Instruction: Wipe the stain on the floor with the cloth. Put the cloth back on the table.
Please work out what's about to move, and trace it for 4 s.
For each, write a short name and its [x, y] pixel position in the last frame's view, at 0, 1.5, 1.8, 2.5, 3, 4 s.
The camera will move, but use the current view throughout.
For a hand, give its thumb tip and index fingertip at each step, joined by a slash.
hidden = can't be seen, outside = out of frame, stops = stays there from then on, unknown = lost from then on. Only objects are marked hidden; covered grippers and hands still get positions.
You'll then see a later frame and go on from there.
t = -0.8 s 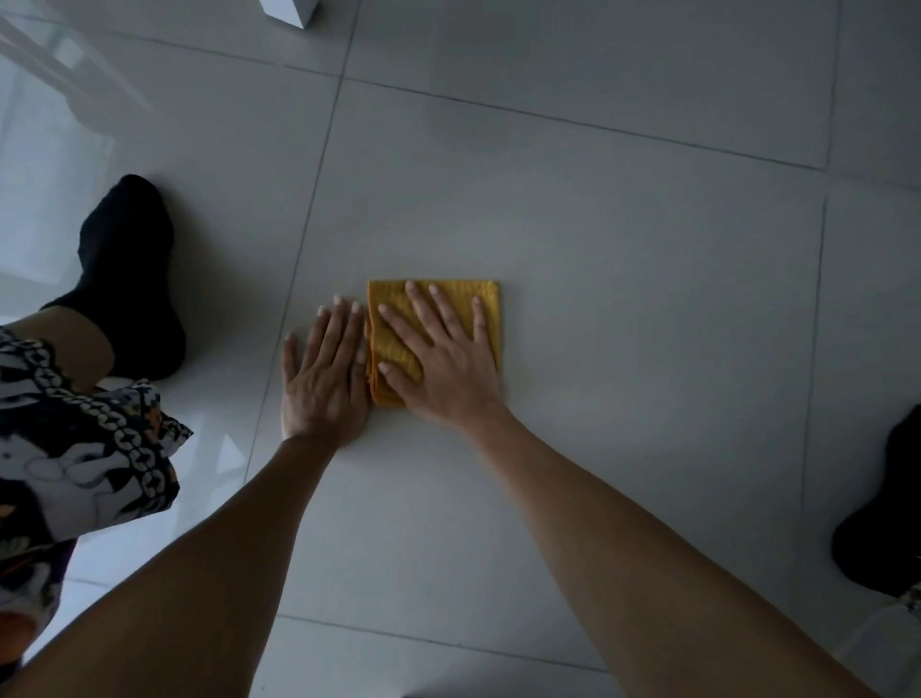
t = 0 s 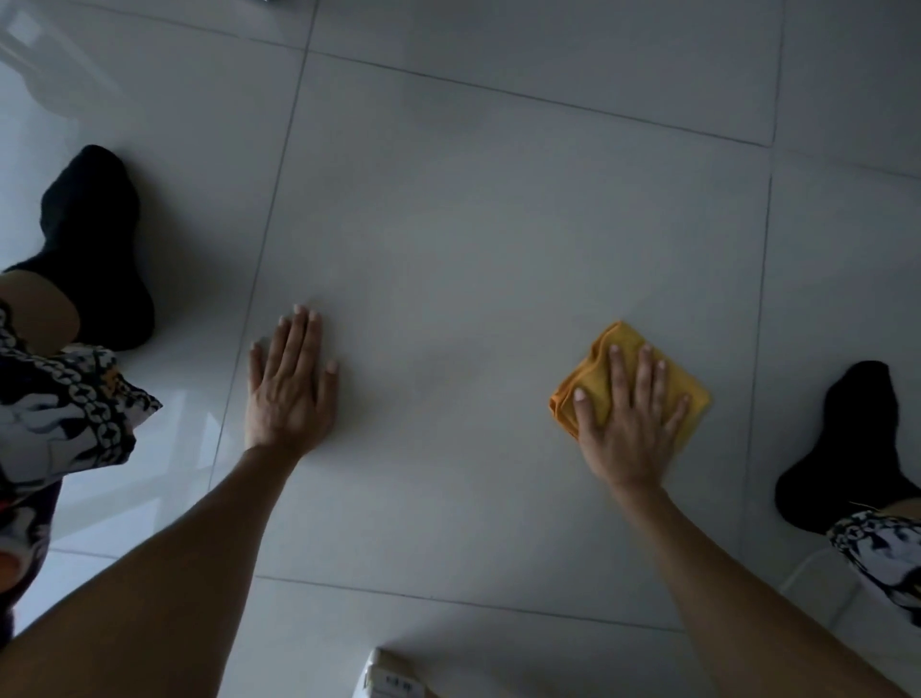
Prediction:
folded yellow cloth: [629, 396] [429, 395] [431, 399] outside hidden hidden
left hand: [331, 362]/[311, 317] [391, 346]/[388, 332] [378, 342]/[385, 326] outside unknown
right hand: [581, 391]/[616, 353] [485, 344]/[486, 335] [503, 359]/[500, 351] outside unknown

